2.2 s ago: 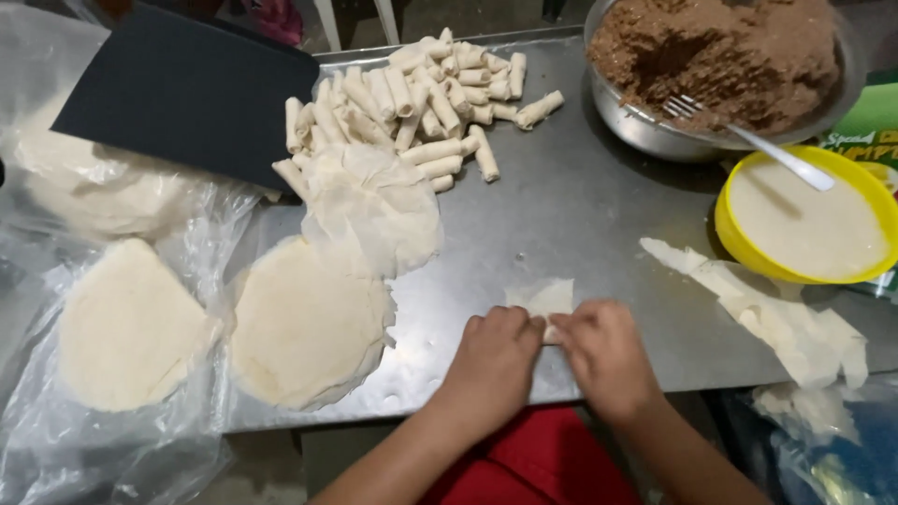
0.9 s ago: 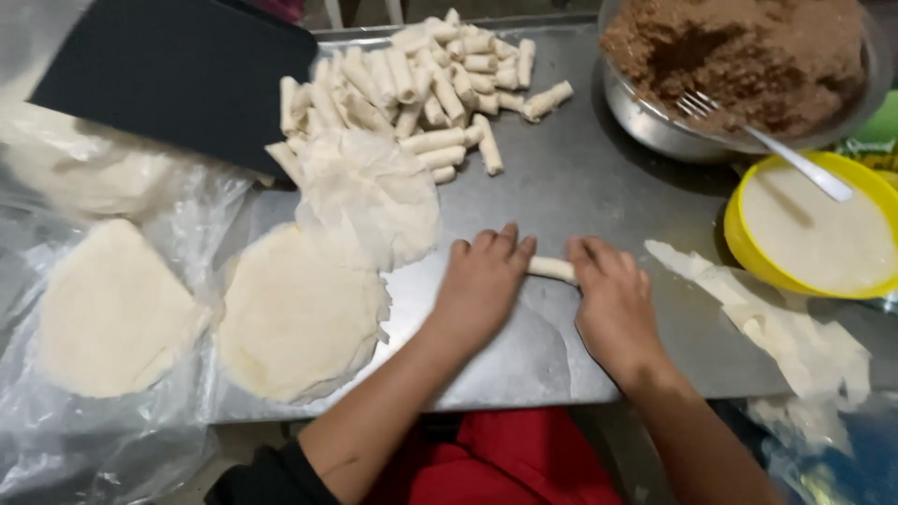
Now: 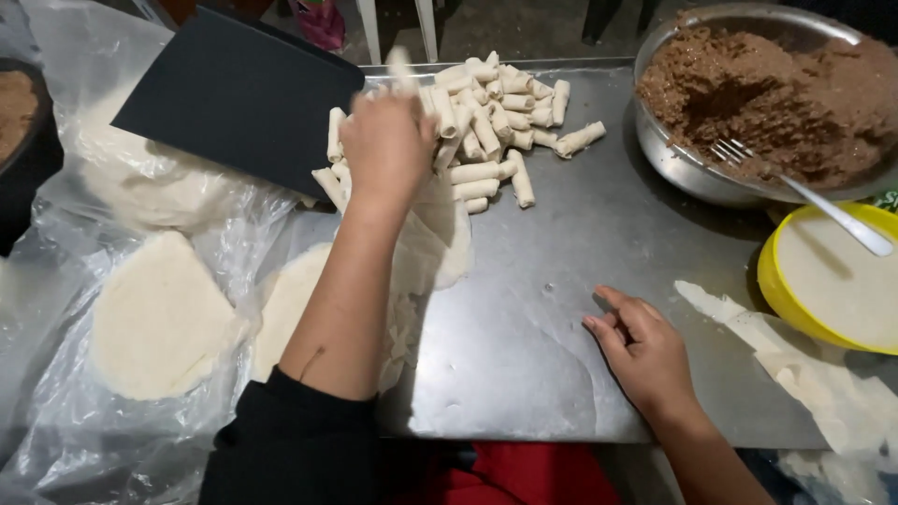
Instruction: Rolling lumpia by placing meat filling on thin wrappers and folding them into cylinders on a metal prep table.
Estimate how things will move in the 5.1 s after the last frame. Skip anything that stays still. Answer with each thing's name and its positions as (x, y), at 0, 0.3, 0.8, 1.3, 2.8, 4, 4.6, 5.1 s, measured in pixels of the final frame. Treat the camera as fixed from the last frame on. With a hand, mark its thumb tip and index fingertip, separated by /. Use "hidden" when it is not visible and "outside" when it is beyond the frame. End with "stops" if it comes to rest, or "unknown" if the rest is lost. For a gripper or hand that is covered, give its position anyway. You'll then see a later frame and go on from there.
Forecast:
thin lumpia wrapper: (438, 236) (401, 222) (545, 354) (572, 381) (591, 336) (592, 334) (573, 344) (581, 345)
metal fork: (797, 189) (797, 189) (797, 189) (797, 189) hidden hidden (656, 385) (788, 205)
left hand: (432, 115)/(416, 93) (442, 277)/(431, 266) (500, 308)/(500, 280) (484, 300)/(482, 299) (630, 408)/(611, 304) (620, 407)/(571, 282) (581, 413)/(521, 297) (572, 416)/(548, 314)
right hand: (593, 322)/(598, 291) (592, 322)/(592, 298) (599, 328)/(606, 296) (656, 334)/(646, 332) (850, 200)/(836, 210) unknown

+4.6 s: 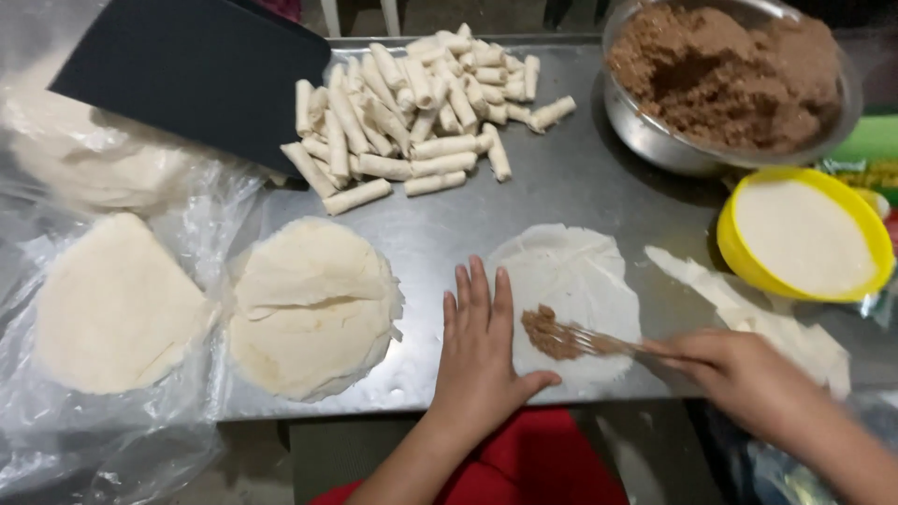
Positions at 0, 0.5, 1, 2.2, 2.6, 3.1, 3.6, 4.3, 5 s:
thin lumpia wrapper: (561, 303) (567, 304) (562, 276) (570, 275) (551, 309) (542, 338) (542, 335) (543, 327) (548, 295)
metal fork: (631, 346) (747, 170) (795, 131) stops
left hand: (562, 378)/(504, 269) (555, 381)/(531, 283) (521, 300)/(519, 300) (555, 344)/(579, 317) (565, 368)/(575, 339) (542, 426)/(560, 379) (527, 373)/(528, 367) (526, 341)/(532, 330) (518, 301)/(533, 293)
right hand: (668, 366)/(641, 348) (779, 248)/(761, 193) (601, 327)/(595, 293) (645, 297)/(631, 241) (687, 313)/(673, 295) (581, 305)/(564, 271) (562, 367)/(553, 355) (552, 349)/(550, 328) (573, 309)/(552, 287)

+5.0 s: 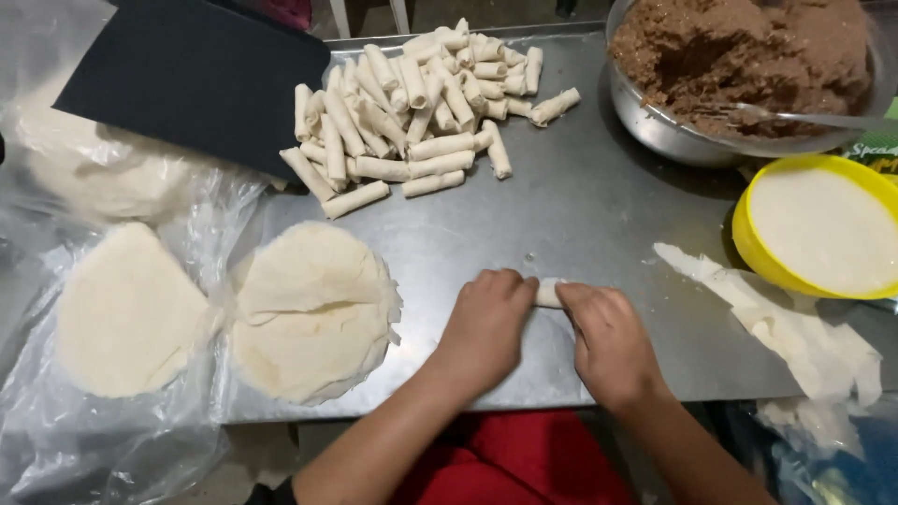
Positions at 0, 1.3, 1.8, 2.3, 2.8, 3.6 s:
thin lumpia wrapper: (549, 293) (559, 285) (367, 37) hidden hidden hidden
thin lumpia wrapper: (312, 274) (312, 274) (312, 274) (311, 274) (585, 341) (567, 326)
left hand: (518, 300)/(533, 291) (556, 299)/(567, 253) (369, 85)/(368, 49) (336, 313)/(351, 288) (524, 321)/(528, 298) (538, 278)/(523, 269)
right hand: (575, 308)/(554, 285) (573, 310)/(579, 273) (577, 303)/(588, 256) (573, 306)/(573, 273) (638, 287)/(634, 297) (592, 327)/(586, 293)

